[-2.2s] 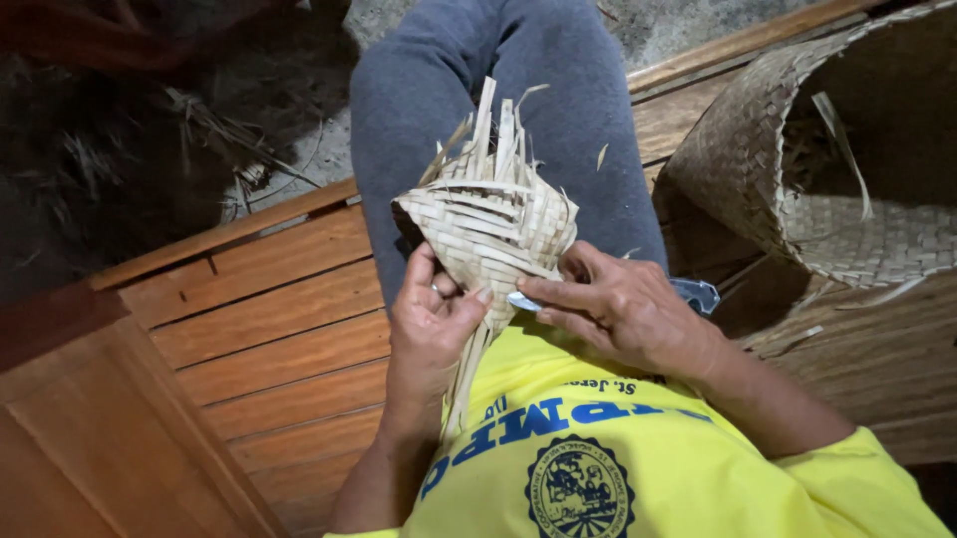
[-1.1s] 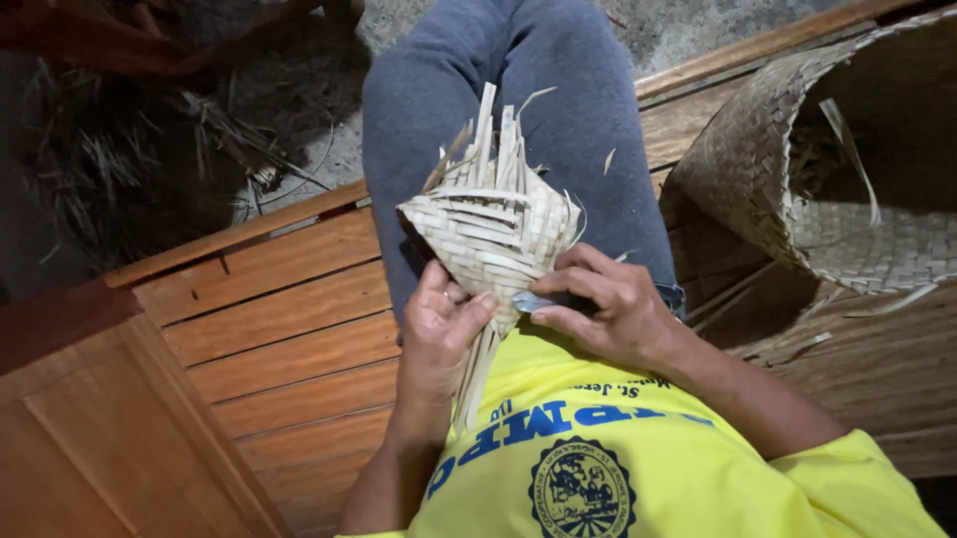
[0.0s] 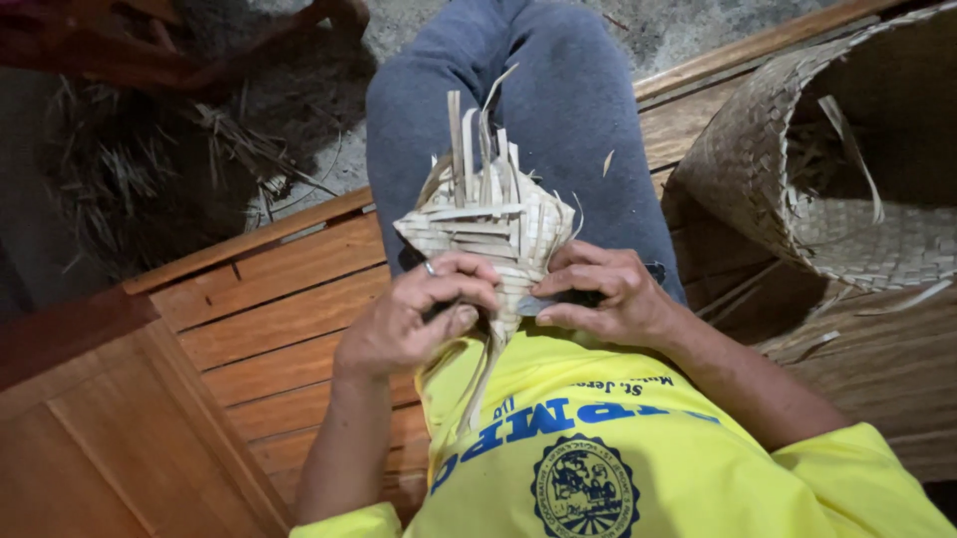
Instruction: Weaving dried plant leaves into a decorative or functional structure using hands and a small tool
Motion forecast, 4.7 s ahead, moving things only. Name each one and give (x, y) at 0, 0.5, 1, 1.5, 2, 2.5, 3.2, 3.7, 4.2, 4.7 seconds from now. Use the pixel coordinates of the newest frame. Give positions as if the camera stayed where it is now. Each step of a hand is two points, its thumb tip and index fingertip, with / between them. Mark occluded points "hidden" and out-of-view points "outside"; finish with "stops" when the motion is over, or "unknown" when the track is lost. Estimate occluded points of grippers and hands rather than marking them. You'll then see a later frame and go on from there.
small folding knife: (544, 305) (544, 303) (538, 301) (537, 302) (537, 300) (535, 299) (536, 295) (534, 292) (540, 288) (582, 306)
left hand: (475, 314)/(496, 306) (462, 312)/(477, 311) (499, 317)/(483, 314) (489, 298)/(471, 310) (488, 297)/(472, 311) (487, 299)/(471, 312) (492, 293)/(484, 298) (494, 283)/(485, 289) (504, 282)/(490, 291) (507, 280)/(494, 282)
right hand: (537, 317)/(535, 293) (538, 315)/(533, 294) (533, 315)/(531, 292) (532, 315)/(532, 292) (532, 313)/(530, 291) (532, 312)/(527, 289) (535, 307)/(528, 285) (537, 305)/(528, 281) (541, 298)/(532, 273) (551, 297)/(547, 282)

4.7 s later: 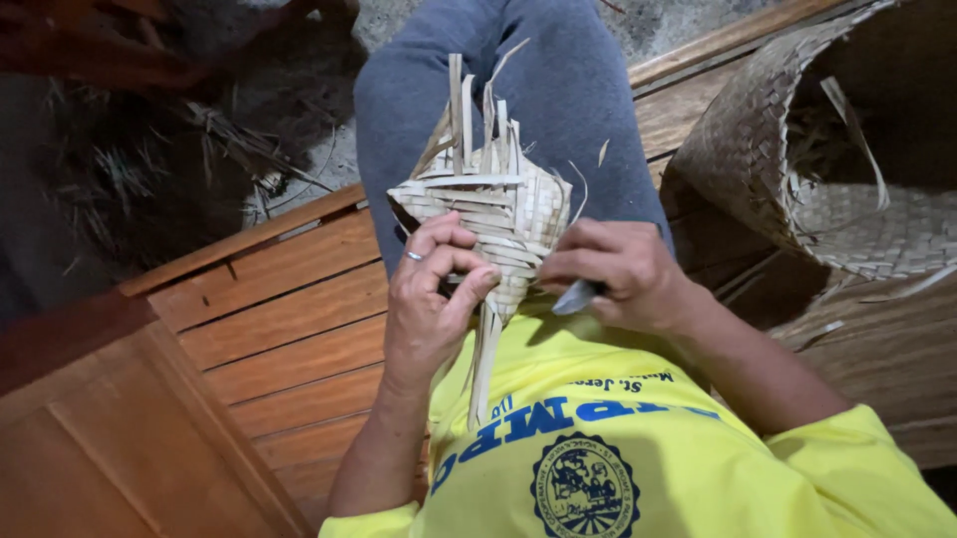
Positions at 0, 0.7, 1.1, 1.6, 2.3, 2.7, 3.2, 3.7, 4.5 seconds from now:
small folding knife: (577, 296) (544, 324) (532, 331) (529, 328) (531, 342) (524, 346) (522, 324) (573, 306) (555, 284)
left hand: (500, 271)/(487, 272) (502, 274)/(489, 275) (501, 271)/(491, 273) (512, 315)/(485, 288) (495, 293)/(498, 269) (494, 283)/(500, 265) (498, 271)/(500, 281) (474, 259)/(482, 269) (491, 274)/(487, 278)
right hand: (545, 287)/(542, 272) (524, 297)/(512, 285) (521, 303)/(513, 286) (518, 280)/(517, 275) (518, 309)/(503, 288) (514, 310)/(499, 282) (517, 281)/(525, 270) (566, 306)/(557, 269) (554, 290)/(540, 275)

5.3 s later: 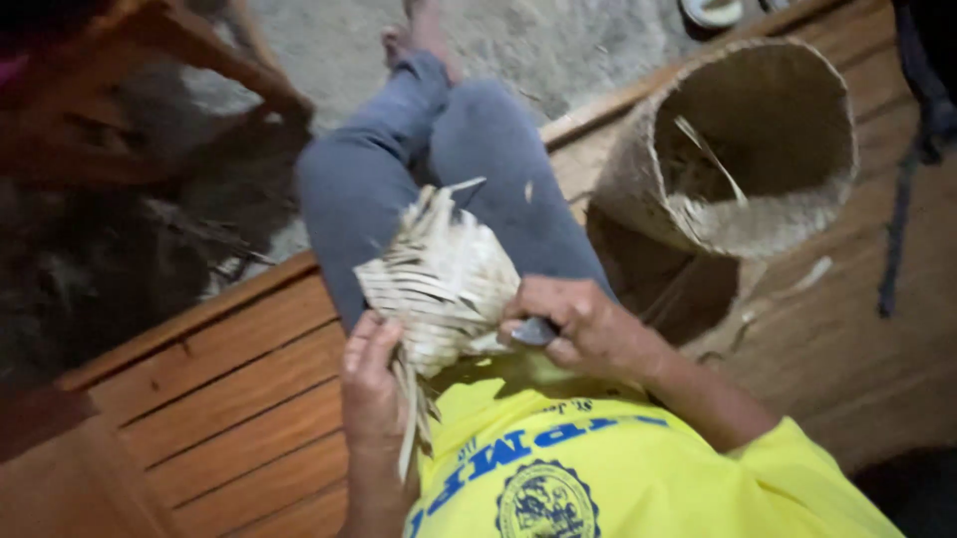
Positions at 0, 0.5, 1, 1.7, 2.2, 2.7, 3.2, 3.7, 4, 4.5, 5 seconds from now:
small unfinished woven leaf basket: (441, 281) (445, 255) (437, 253) (430, 246) stops
small folding knife: (535, 332) (467, 373) (456, 301) stops
left hand: (394, 329)/(403, 308) (409, 292)/(397, 288) (392, 322)/(389, 285) (408, 327)/(404, 326) (398, 329)/(391, 332) (399, 325)/(390, 337) (397, 303)/(398, 311) (402, 296)/(396, 299) (395, 301)/(393, 300) (392, 301)/(385, 297) (409, 277)/(401, 281)
right hand: (509, 331)/(513, 328) (483, 392)/(476, 348) (463, 318)/(460, 286) (456, 308)/(453, 287) stops

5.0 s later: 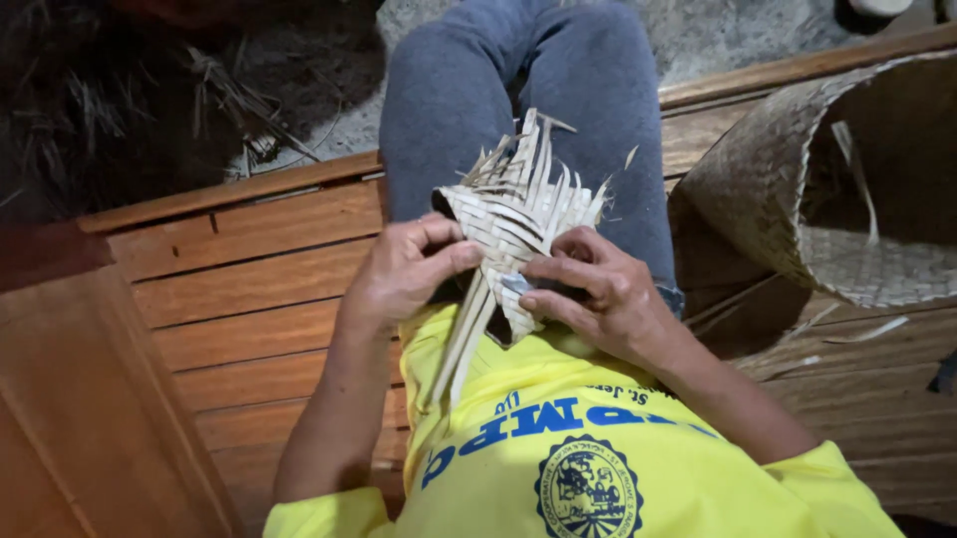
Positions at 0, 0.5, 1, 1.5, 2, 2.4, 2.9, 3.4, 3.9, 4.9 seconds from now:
small unfinished woven leaf basket: (516, 226) (502, 229) (516, 235) (513, 232) (523, 240) (520, 248) (528, 242) (527, 237) (527, 240) (527, 228)
small folding knife: (522, 284) (541, 283) (560, 330) (559, 316) (581, 339) (584, 338) (557, 363) (614, 397) (672, 399) (693, 302)
left hand: (482, 254)/(472, 257) (495, 255)/(479, 264) (500, 264)/(484, 274) (501, 259)/(487, 273) (511, 266)/(497, 281) (524, 329)/(521, 290) (530, 308)/(514, 292) (501, 287)/(487, 255) (529, 296)/(527, 286) (516, 279)/(523, 277)
right hand: (522, 299)/(521, 274) (517, 287)/(496, 266) (542, 310)/(522, 271) (526, 290)/(510, 276) (555, 301)/(537, 285) (549, 322)/(534, 291) (541, 318)/(523, 296) (599, 355)/(581, 340) (615, 369)/(611, 359) (715, 261)/(675, 266)

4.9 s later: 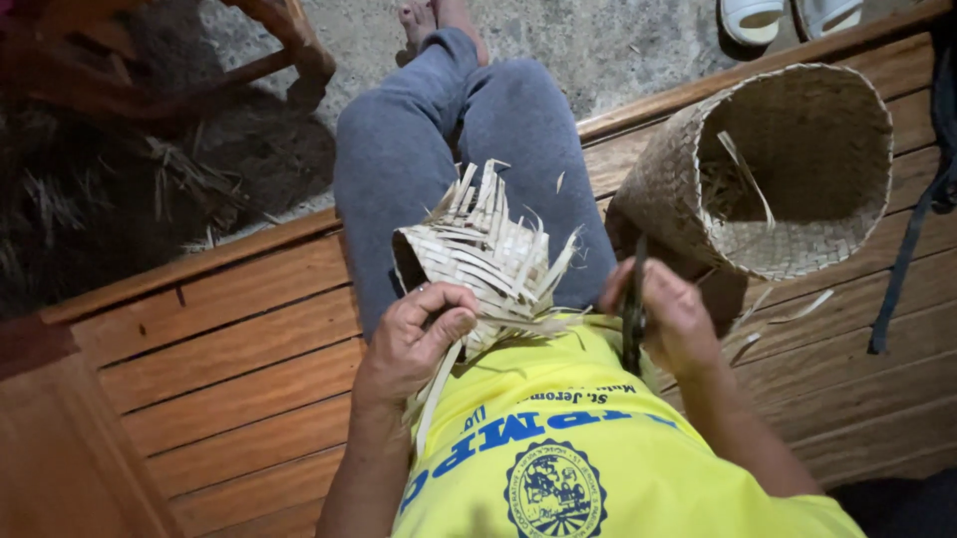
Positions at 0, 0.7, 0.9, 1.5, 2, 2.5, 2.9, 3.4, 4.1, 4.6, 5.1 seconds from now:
small folding knife: (634, 311) (529, 306) (527, 313) (527, 323) (521, 343) (870, 176) (544, 321) (498, 315) (489, 318) (495, 316) (496, 316)
left hand: (472, 314)/(478, 311) (491, 333)/(485, 322) (494, 333)/(485, 325) (482, 334)/(488, 326) (480, 335)/(483, 330) (468, 337)/(461, 312) (439, 302)/(435, 271) (435, 302)/(446, 283) (443, 302)/(436, 283) (464, 306)/(470, 297) (451, 333)/(456, 310)
right hand: (644, 272)/(614, 282) (529, 375)/(510, 282) (530, 344)/(511, 293) (544, 337)/(527, 315) (544, 355)/(518, 332) (822, 212)/(890, 157) (559, 348)/(545, 308) (518, 327)/(497, 306) (503, 337)/(489, 305) (495, 329)/(490, 305) (501, 329)/(497, 304)

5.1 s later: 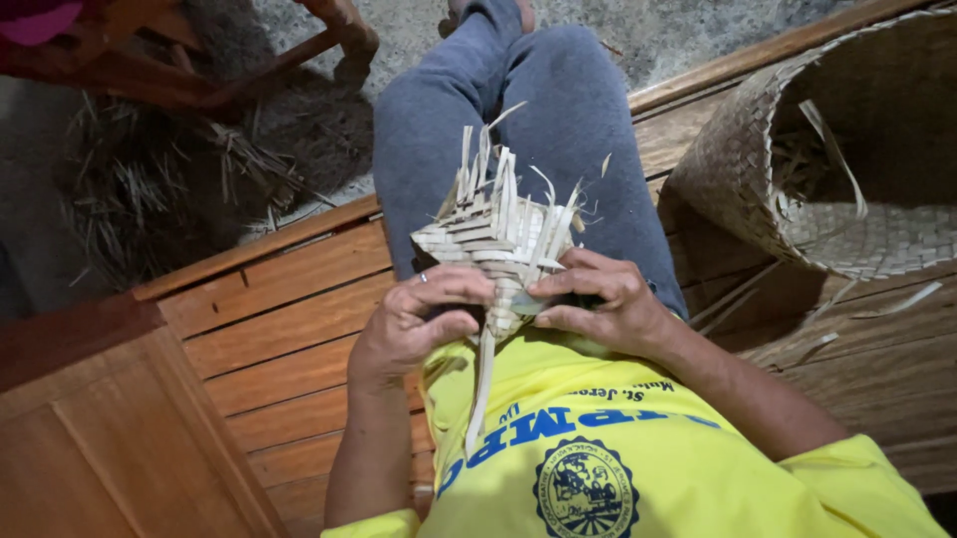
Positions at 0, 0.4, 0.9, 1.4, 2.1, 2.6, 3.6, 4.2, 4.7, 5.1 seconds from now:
small folding knife: (532, 305) (531, 305) (531, 306) (531, 305) (531, 307) (536, 304) (557, 293) (529, 332) (537, 331) (553, 349)
left hand: (482, 325)/(488, 299) (477, 328)/(490, 301) (472, 314)/(489, 304) (483, 310)/(468, 314) (479, 311)/(464, 314) (488, 311)/(476, 311) (502, 294)/(492, 297) (503, 295)/(493, 297) (459, 264)/(448, 283) (472, 275)/(479, 305)

